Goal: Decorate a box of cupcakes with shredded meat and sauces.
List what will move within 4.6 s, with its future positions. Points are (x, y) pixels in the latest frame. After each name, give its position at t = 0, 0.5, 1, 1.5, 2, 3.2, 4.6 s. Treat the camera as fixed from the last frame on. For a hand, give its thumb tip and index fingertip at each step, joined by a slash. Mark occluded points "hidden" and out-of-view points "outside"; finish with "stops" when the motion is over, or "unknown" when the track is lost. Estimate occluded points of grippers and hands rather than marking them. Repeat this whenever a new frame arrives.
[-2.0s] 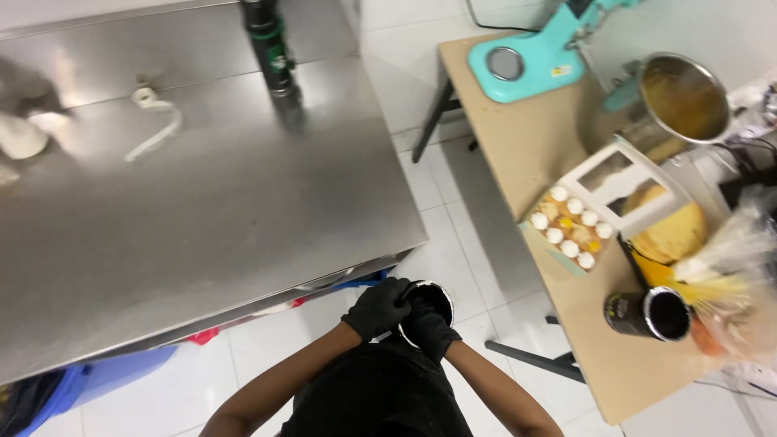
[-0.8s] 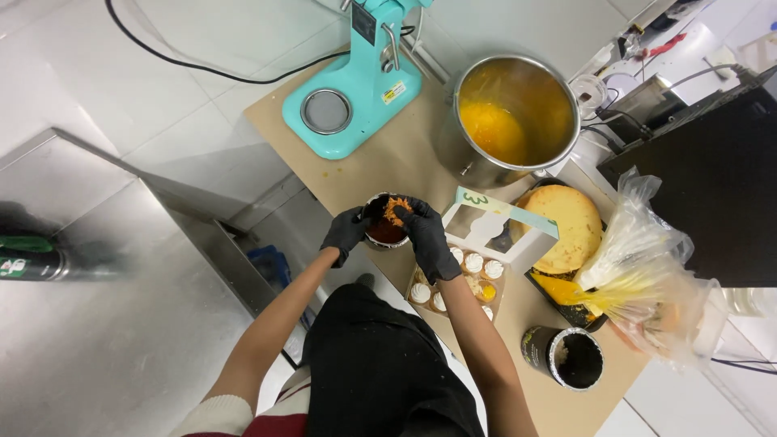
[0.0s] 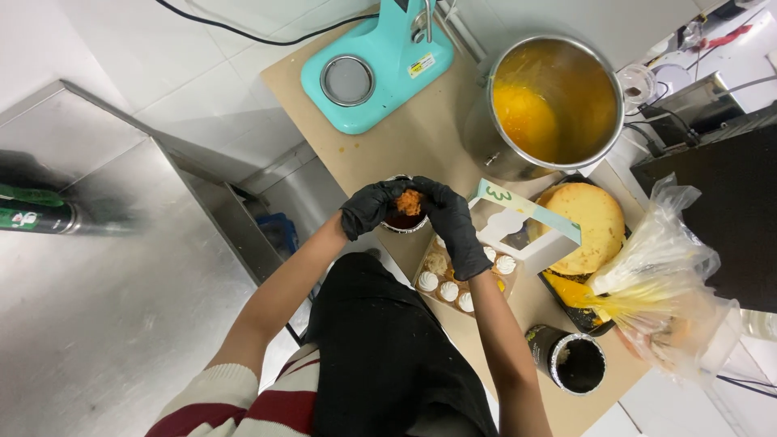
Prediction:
clump of orange shredded meat: (409, 202) (399, 192) (394, 194) (392, 198) (406, 253) (459, 274) (466, 278)
left hand: (400, 189)/(412, 184) (397, 185)/(405, 179) (397, 193)/(404, 187) (395, 204)/(403, 193) (406, 261)/(418, 251) (448, 269)/(450, 268) (401, 222)/(399, 200)
right hand: (420, 205)/(415, 181) (409, 211)/(414, 188) (404, 210)/(409, 198) (388, 213)/(396, 186) (401, 268)/(411, 240) (454, 280)/(462, 265) (464, 263)/(464, 247)

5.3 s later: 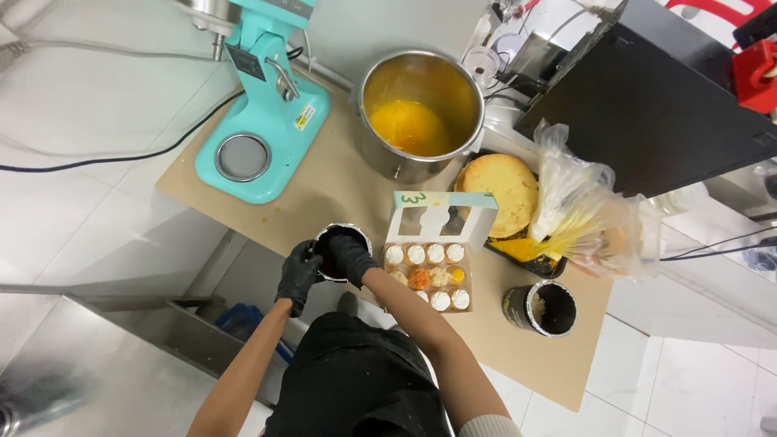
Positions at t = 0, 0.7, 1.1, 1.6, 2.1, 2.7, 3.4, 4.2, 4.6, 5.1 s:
left hand: (320, 257)/(315, 241) (322, 252)/(315, 238) (330, 238)/(338, 227) (320, 235)/(330, 227) (336, 242)/(338, 230) (327, 242)/(330, 232) (336, 240)/(349, 232) (344, 245)/(348, 238) (343, 251)/(345, 241) (340, 260)/(344, 241)
right hand: (320, 263)/(328, 258) (333, 253)/(330, 241) (338, 245)/(335, 230) (337, 234)/(336, 219) (337, 249)/(344, 238) (337, 253)/(338, 239) (359, 254)/(358, 240) (358, 253)/(356, 239) (364, 255)/(362, 240) (337, 266)/(342, 232)

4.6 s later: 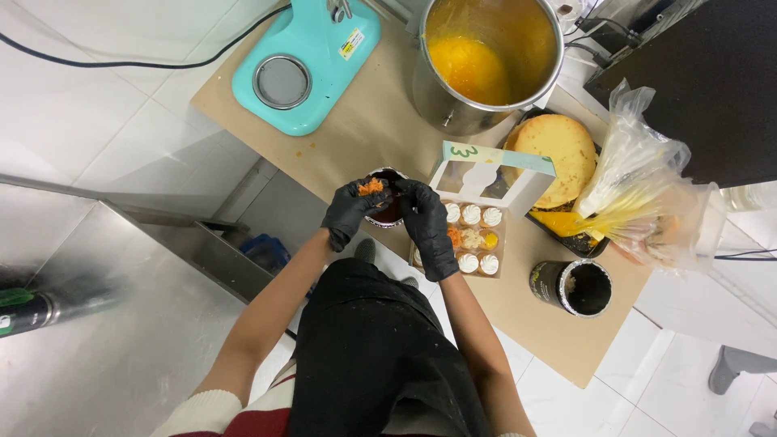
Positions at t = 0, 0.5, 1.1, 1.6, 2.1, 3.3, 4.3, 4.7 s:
clump of orange shredded meat: (370, 187) (381, 193) (381, 190) (388, 195) (386, 195) (485, 244) stops
left hand: (379, 196)/(382, 185) (375, 204)/(381, 186) (382, 191)/(389, 188) (379, 184)/(391, 182) (376, 186)/(387, 182) (354, 194)/(376, 191) (343, 187)/(357, 179) (361, 209)/(354, 190)
right hand: (401, 203)/(402, 186) (372, 209)/(383, 174) (386, 213)/(389, 176) (379, 205)/(387, 175) (381, 201)/(382, 174) (479, 252)/(483, 237) (489, 250)/(489, 238) (491, 246)/(490, 238)

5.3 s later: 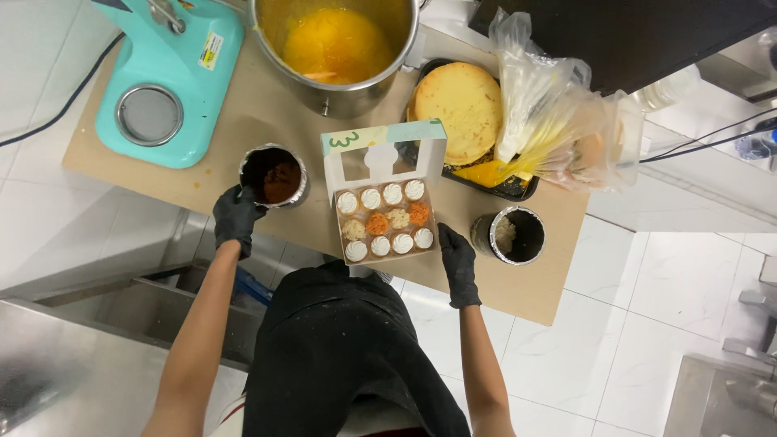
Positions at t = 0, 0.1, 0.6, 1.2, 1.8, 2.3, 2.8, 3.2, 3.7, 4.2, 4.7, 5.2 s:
black can of orange shredded meat: (273, 177) (267, 164) (248, 147) stops
translucent plastic tub: hidden hidden (609, 137) (482, 190) (401, 193) (357, 222) (316, 209) (281, 209) (265, 224) (269, 230) (270, 228) (306, 211)
small white plastic spoon: hidden hidden hidden hidden hidden hidden hidden (296, 242) (289, 252) (292, 258) (288, 256) (298, 246)
left hand: (257, 191)/(254, 191) (252, 193)/(243, 188) (292, 218)/(295, 208) (475, 237)/(449, 184) (411, 262)/(355, 211) (356, 269)/(310, 237) (305, 258)/(281, 236) (280, 245)/(258, 236) (270, 259)/(249, 253) (274, 264)/(252, 258) (275, 264)/(250, 256) (311, 258)/(268, 244)
right hand: (442, 234)/(442, 224) (439, 234)/(443, 221) (597, 175)/(615, 161) (514, 264)/(499, 252) (436, 236)/(418, 218) (382, 245)/(376, 243) (341, 236)/(339, 233) (329, 209)/(324, 204) (351, 222)/(344, 217) (351, 223)/(344, 217) (342, 222)/(336, 214) (326, 241)/(327, 236)

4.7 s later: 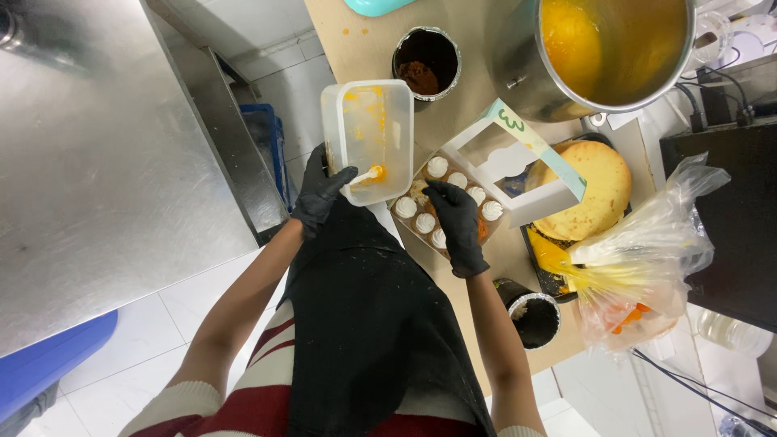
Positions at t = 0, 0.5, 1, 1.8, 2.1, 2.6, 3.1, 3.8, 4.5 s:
translucent plastic tub: (370, 141) (410, 157) (408, 153) (370, 132) (369, 136) (383, 142) (406, 150) (413, 164) (390, 144)
small white plastic spoon: (365, 176) (380, 177) (394, 178) (370, 161) (368, 164) (378, 167) (390, 175) (408, 187) (394, 172)
left hand: (354, 172)/(337, 144) (388, 197)/(365, 153) (389, 187)/(370, 153) (358, 166)/(339, 140) (356, 168)/(338, 142) (367, 175)/(347, 143) (392, 195)/(367, 155) (388, 193)/(378, 163) (370, 180)/(360, 156)
right hand: (428, 193)/(429, 183) (399, 194)/(404, 191) (403, 192)/(412, 192) (445, 213)/(446, 206) (448, 211)/(450, 206) (442, 203)/(444, 198) (393, 187)/(403, 188) (452, 213)/(454, 207) (459, 225)/(466, 223)

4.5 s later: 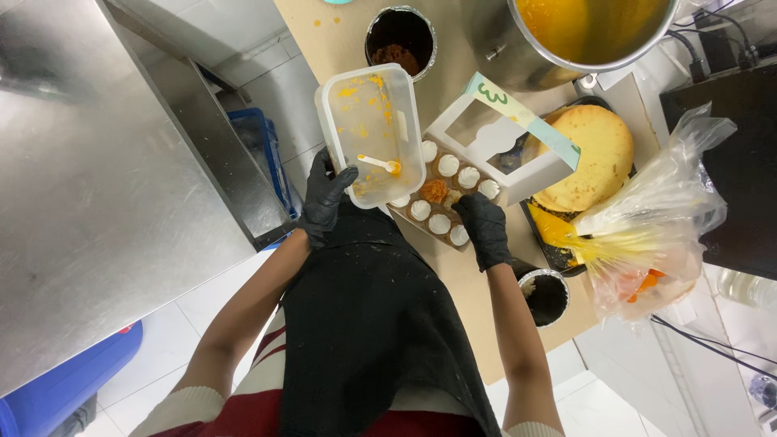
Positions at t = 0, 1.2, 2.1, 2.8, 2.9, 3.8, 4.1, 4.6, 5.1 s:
translucent plastic tub: (371, 135) (335, 146) (267, 169) (332, 140) (343, 137) (414, 154) (378, 142) (360, 126) (349, 122)
small white plastic spoon: (379, 163) hidden hidden hidden hidden (425, 170) (399, 162) (384, 147) (374, 143)
left hand: (355, 173)/(343, 150) (338, 187)/(294, 168) (289, 212)/(248, 204) (339, 191)/(289, 164) (348, 190)/(303, 157) (388, 189)/(376, 159) (360, 178)/(349, 154) (341, 165)/(331, 143) (331, 161)/(324, 144)
right hand: (455, 209)/(462, 206) (349, 189)/(364, 178) (312, 186)/(319, 174) (347, 168)/(354, 165) (358, 171)/(366, 168) (492, 205)/(488, 201) (480, 208)/(481, 208) (481, 217)/(482, 205) (479, 221)/(479, 205)

